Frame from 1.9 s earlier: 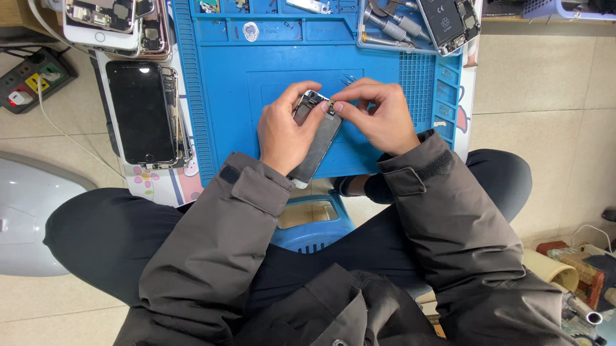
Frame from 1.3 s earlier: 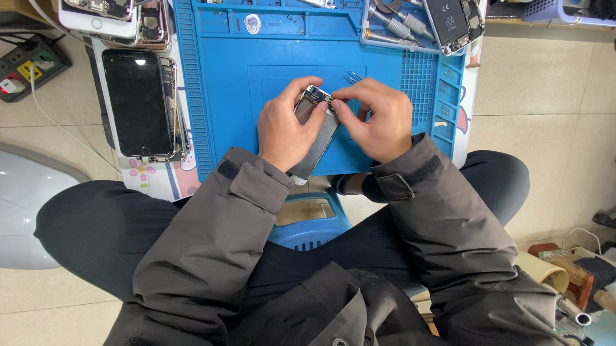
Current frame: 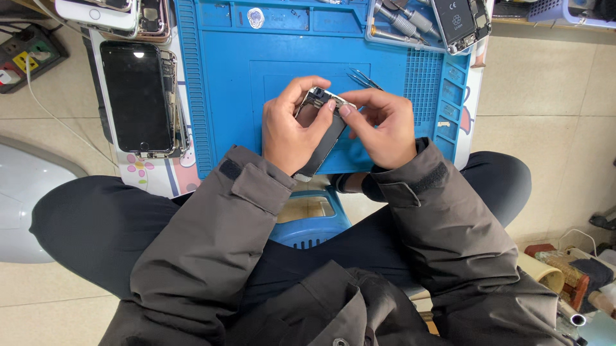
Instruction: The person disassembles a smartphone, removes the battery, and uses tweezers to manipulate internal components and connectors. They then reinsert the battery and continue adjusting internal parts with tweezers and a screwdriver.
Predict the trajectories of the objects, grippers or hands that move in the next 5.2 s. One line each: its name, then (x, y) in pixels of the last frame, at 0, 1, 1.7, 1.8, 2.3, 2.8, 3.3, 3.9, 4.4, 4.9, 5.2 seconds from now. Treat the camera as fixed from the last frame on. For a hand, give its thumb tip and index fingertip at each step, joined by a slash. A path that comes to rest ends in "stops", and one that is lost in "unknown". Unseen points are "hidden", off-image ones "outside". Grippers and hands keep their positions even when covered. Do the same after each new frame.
white phone screen assembly with metal backplate: (315, 135) (315, 136) (314, 137) (314, 138) (315, 138) (316, 134) (307, 107) (301, 108) (298, 110) (297, 118) (295, 119)
left hand: (328, 102)/(329, 87) (330, 104)/(328, 89) (329, 104)/(327, 91) (329, 104)/(327, 91) (333, 106)/(331, 92) (339, 106)/(334, 76) (334, 126)/(349, 95) (325, 130)/(342, 100) (316, 130)/(336, 105) (319, 143)/(334, 118) (318, 145)/(333, 120)
right hand: (343, 107)/(338, 97) (346, 105)/(337, 98) (344, 104)/(337, 100) (344, 105)/(338, 100) (340, 106)/(336, 101) (343, 101)/(340, 99) (355, 93)/(350, 93) (350, 100)/(347, 98) (347, 106)/(346, 106) (346, 119)/(343, 122) (345, 119)/(343, 126)

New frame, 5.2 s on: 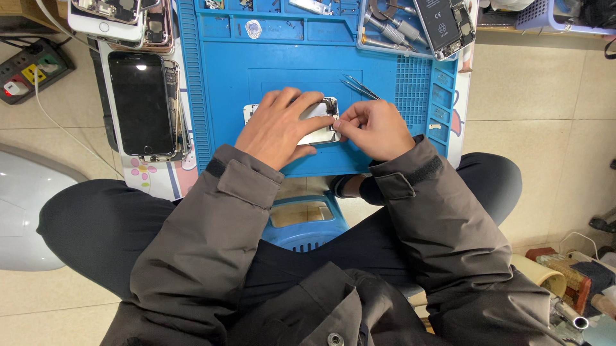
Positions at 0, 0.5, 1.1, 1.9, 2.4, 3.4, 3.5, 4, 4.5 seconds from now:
curved metal tweezers: (374, 95) (374, 95) (374, 95) (374, 95) (374, 95) (374, 95) (374, 95) (374, 95) (397, 93)
left hand: (315, 148)/(328, 123) (312, 147)/(325, 122) (315, 146)/(324, 126) (317, 142)/(322, 126) (325, 139)/(327, 122) (318, 143)/(326, 127) stops
right hand: (340, 122)/(338, 129) (338, 123)/(340, 128) (337, 123)/(341, 130) (341, 120)/(336, 119) (339, 121)/(335, 117) (340, 121)/(334, 117) (341, 121)/(335, 117) (343, 116)/(337, 112) (386, 89)/(389, 81)

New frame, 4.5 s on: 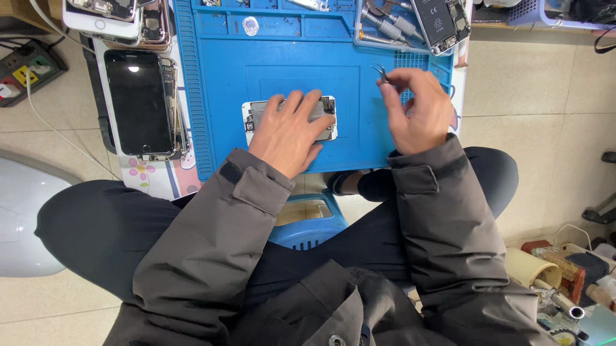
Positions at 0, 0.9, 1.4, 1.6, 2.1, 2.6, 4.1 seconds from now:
curved metal tweezers: (397, 88) (475, 130) (459, 135) (459, 135) (459, 135) (462, 138) (435, 140)
left hand: (319, 144)/(329, 119) (319, 139)/(329, 121) (319, 140)/(328, 122) (319, 140)/(328, 122) (319, 140)/(328, 120) (327, 138)/(330, 120) (336, 132)/(337, 114)
right hand: (385, 85)/(388, 78) (459, 130)/(462, 131) (448, 135)/(446, 135) (448, 137)/(447, 136) (445, 138)/(448, 135) (445, 135)/(444, 133) (418, 133)/(419, 133)

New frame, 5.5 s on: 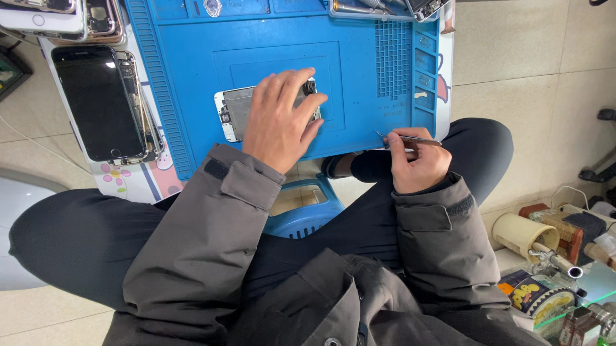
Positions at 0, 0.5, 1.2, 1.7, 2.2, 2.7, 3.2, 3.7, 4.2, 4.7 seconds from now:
curved metal tweezers: (410, 139) (394, 115) (361, 99) (382, 84) (368, 72) stops
open phone body with black battery: (424, 4) (424, 4) (424, 4) (424, 4) (424, 4) (424, 4) (424, 4) outside outside (318, 63)
left hand: (320, 116)/(322, 99) (326, 112)/(324, 105) (315, 101)/(315, 96) (315, 97)/(311, 101) (312, 90)/(320, 85) (314, 92)/(318, 89) (313, 95)/(307, 86) (305, 87)/(304, 77) (304, 86)/(304, 78) (307, 99)/(307, 90)
right hand: (397, 129)/(396, 130) (371, 109)/(372, 109) (337, 98)/(335, 97) (366, 78)/(363, 72) (360, 81)/(367, 52) (365, 84)/(360, 70) (383, 56)/(395, 30) (408, 16)/outside (418, 30)/outside (369, 132)/(377, 43)

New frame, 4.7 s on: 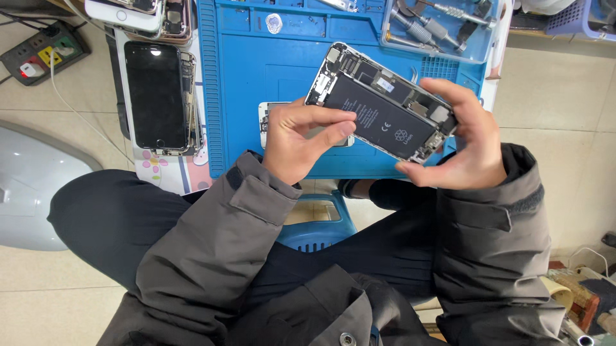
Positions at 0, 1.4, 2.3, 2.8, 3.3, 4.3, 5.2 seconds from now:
open phone body with black battery: (381, 104) (377, 79) (356, 89) (359, 86) (359, 85) (360, 88) (357, 83)
left hand: (351, 126)/(352, 117) (335, 110)/(321, 116) (338, 112)/(330, 114) (336, 107)/(334, 101) (335, 103)/(332, 103) (340, 107)/(329, 112) (339, 114)/(335, 109)
right hand: (404, 166)/(428, 84) (400, 116)/(423, 91) (373, 133)/(384, 106) (375, 131)/(383, 106) (375, 125)/(386, 101) (376, 126)/(386, 99) (376, 135)/(383, 101)

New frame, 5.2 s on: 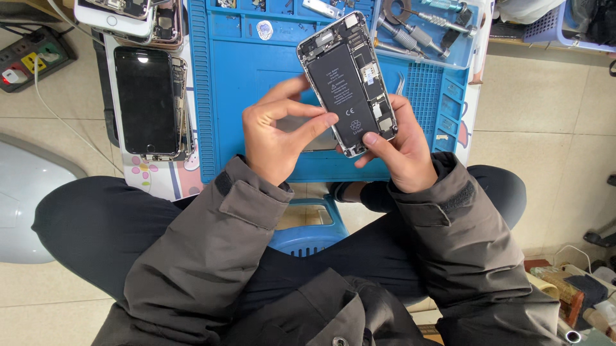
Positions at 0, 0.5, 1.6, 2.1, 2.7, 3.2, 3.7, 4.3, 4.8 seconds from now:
open phone body with black battery: (347, 84) (336, 100) (328, 98) (328, 97) (332, 101) (333, 102) (331, 102) (334, 108) (334, 108)
left hand: (331, 116)/(326, 110) (328, 116)/(319, 107) (321, 109)/(313, 99) (322, 108)/(313, 99) (327, 112)/(317, 103) (327, 113)/(318, 104) (327, 112)/(318, 103) (331, 115)/(322, 105) (329, 116)/(322, 107)
right hand: (367, 136)/(372, 104) (359, 153)/(347, 123) (395, 139)/(343, 116) (392, 144)/(343, 116) (357, 155)/(344, 124) (353, 149)/(346, 125) (361, 145)/(345, 126) (363, 140)/(344, 129) (359, 140)/(342, 141)

